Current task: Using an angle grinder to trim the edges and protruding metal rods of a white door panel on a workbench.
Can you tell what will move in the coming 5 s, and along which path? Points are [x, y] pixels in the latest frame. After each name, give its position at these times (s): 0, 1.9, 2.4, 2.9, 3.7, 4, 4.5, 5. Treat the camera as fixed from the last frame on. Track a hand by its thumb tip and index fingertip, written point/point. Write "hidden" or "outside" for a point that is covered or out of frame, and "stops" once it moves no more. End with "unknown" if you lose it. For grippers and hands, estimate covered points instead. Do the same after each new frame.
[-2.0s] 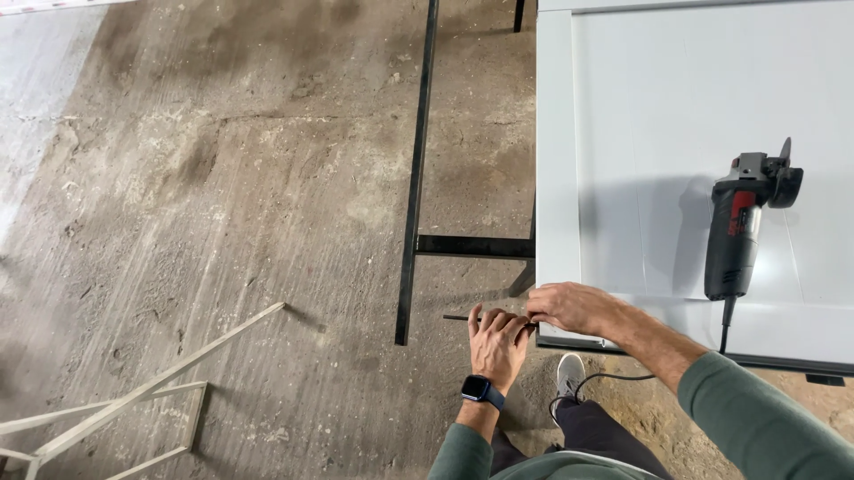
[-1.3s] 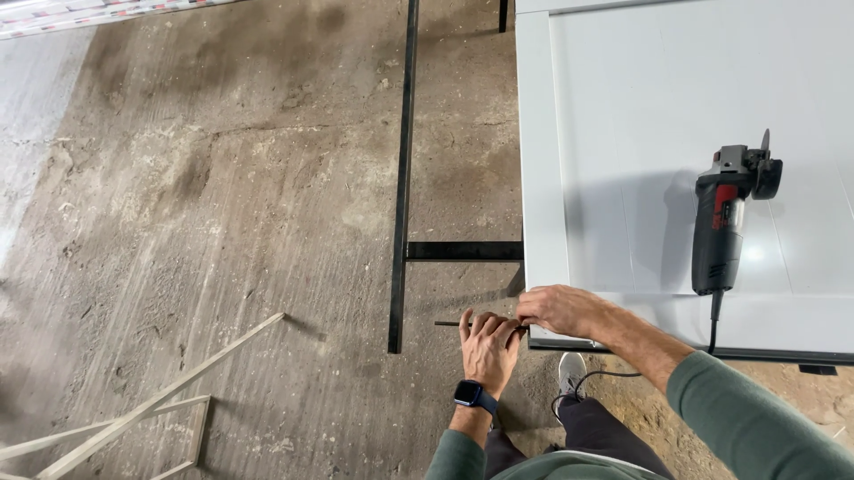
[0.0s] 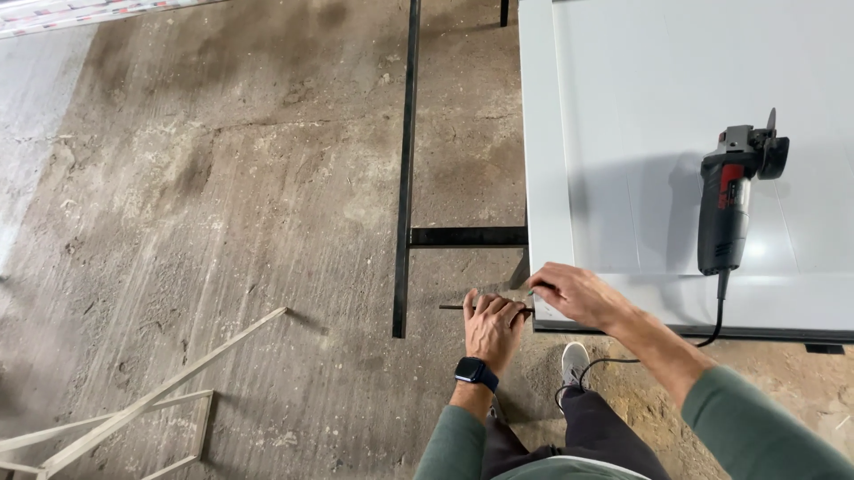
short green pencil: [531, 291] hidden [548, 295] [529, 269] hidden hidden hidden [615, 245]
thin dark metal rod: [483, 308] [493, 302] [491, 287] [477, 268] [475, 261] [475, 260] [476, 263] [480, 284]
left hand: [523, 310]/[520, 307] [528, 306]/[527, 304] [530, 297]/[527, 293] [517, 281]/[516, 274] [515, 276]/[513, 268] [515, 276]/[513, 267] [517, 278]/[514, 270] [519, 298]/[515, 286]

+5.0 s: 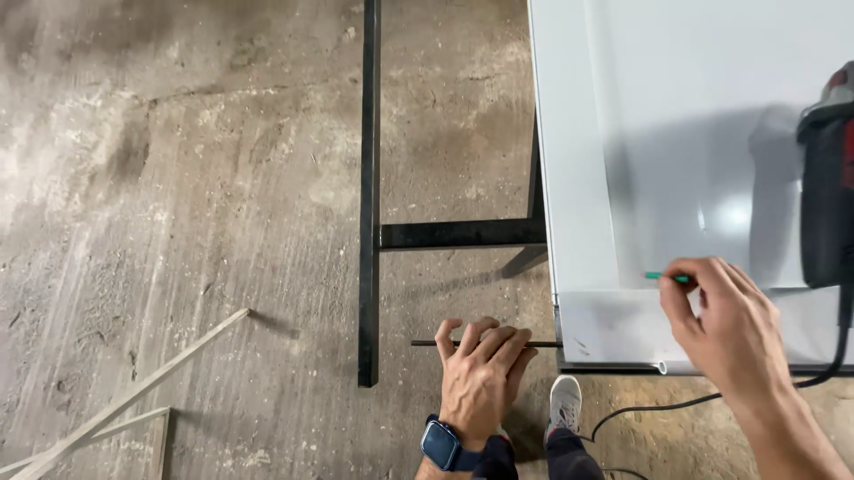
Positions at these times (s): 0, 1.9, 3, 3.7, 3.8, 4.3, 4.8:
black and red angle grinder: [830, 180] [696, 431] [659, 454] outside outside outside outside
short green pencil: [669, 277] [713, 231] stops
thin dark metal rod: [482, 344] [527, 405] stops
black power cord with white socket: outside outside outside outside outside outside [686, 469]
left hand: [534, 353]/[528, 337] [605, 462]/[598, 454] outside/[586, 460] outside outside outside outside/[708, 465]
right hand: [662, 286]/[672, 278] outside/[721, 450] outside/[653, 463] outside outside outside outside

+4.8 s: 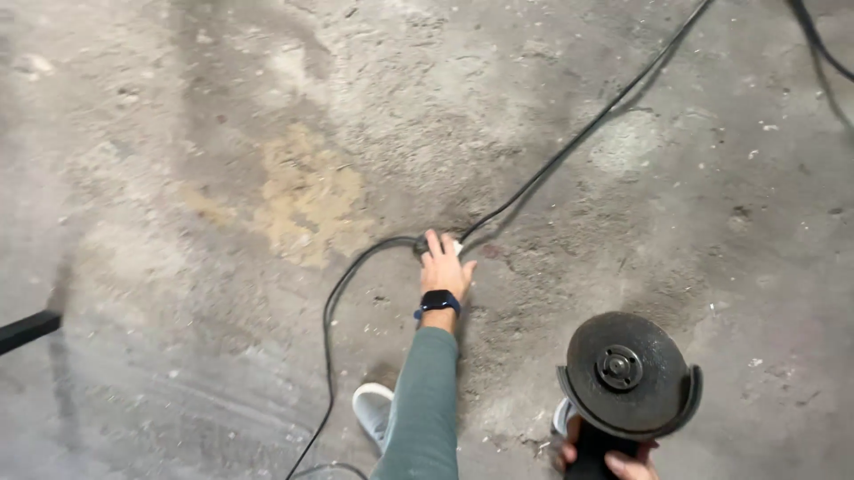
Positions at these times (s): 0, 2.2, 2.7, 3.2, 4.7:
black and red angle grinder: [619, 407] outside outside outside outside
black power cord with white socket: [451, 247] outside outside hidden hidden
right hand: [611, 449]/[588, 384] outside outside outside outside

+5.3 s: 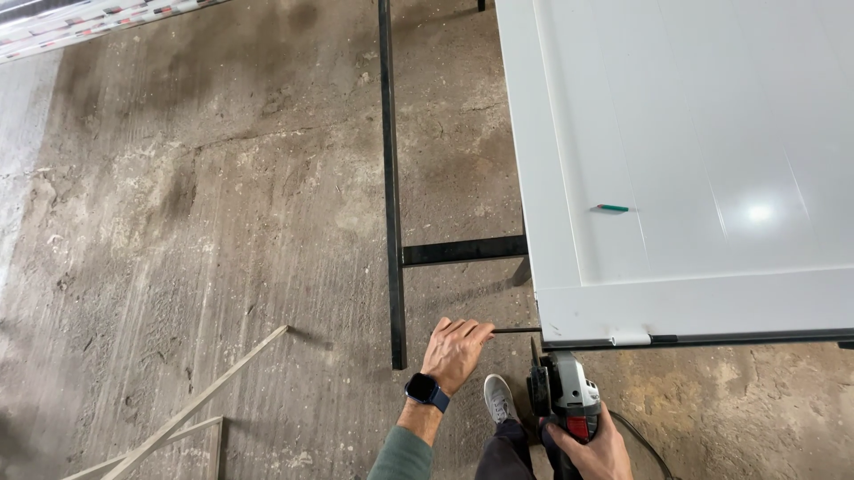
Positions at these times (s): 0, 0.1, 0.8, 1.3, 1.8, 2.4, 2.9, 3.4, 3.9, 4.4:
black and red angle grinder: [567, 407] [567, 406] [568, 402] [568, 402] [568, 403] [569, 400] [569, 398] [569, 392] stops

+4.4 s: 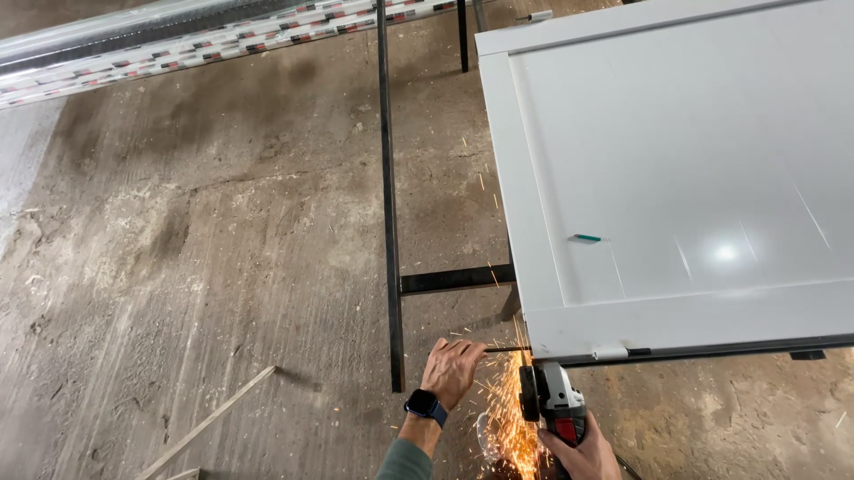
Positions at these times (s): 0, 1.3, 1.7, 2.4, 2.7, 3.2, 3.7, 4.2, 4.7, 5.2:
black and red angle grinder: [556, 412] [553, 410] [553, 411] [553, 410] [553, 415] [549, 416] [539, 416] [509, 414] [478, 411] [499, 398]
thin dark metal rod: [478, 349] [477, 349] [478, 350] [455, 351] [457, 348] [458, 365] [461, 348] [464, 329] [464, 329] hidden
left hand: [475, 354]/[481, 347] [474, 353]/[480, 342] [475, 353]/[477, 346] [459, 357]/[459, 351] [463, 355]/[463, 347] [457, 367]/[459, 360] [452, 348]/[452, 331] [434, 325]/[441, 313] [490, 294]/[506, 289] [535, 265]/[550, 266]
right hand: [544, 431]/[562, 414] [543, 430]/[560, 411] [542, 429]/[560, 412] [542, 433]/[560, 415] [542, 436]/[563, 418] [537, 437]/[557, 417] [523, 435]/[546, 419] [489, 425]/[520, 419] [466, 420]/[495, 427] [467, 399]/[506, 431]

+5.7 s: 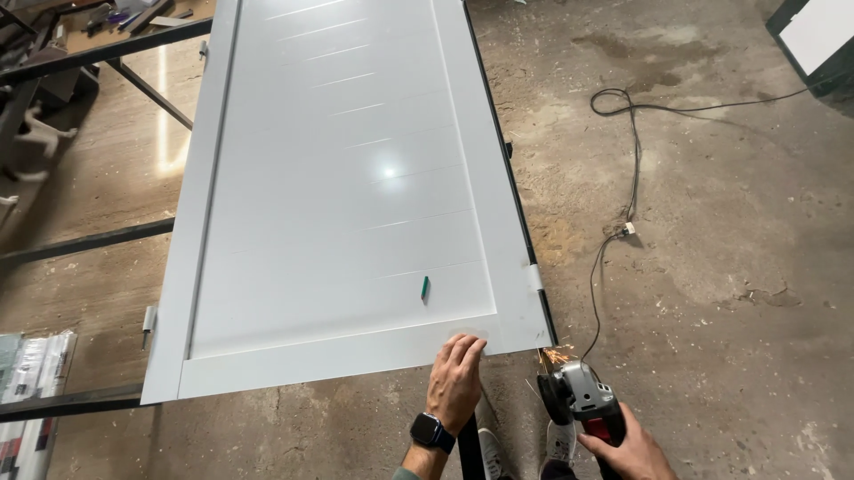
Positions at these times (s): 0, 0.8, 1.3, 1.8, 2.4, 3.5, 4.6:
black and red angle grinder: [587, 403] [586, 407] [575, 402] [569, 403] [615, 401] [552, 413] [568, 427]
left hand: [471, 357]/[480, 339] [456, 349]/[464, 333] [461, 348]/[468, 334] [462, 346]/[469, 334] [586, 460]/[581, 458] [572, 437]/[554, 410] [581, 448]/[582, 435]
right hand: [586, 434]/[609, 400] [597, 454]/[609, 405] [592, 453]/[608, 396] [595, 456]/[597, 396] [628, 453]/[650, 400] [564, 461]/[581, 416] outside/[605, 445]

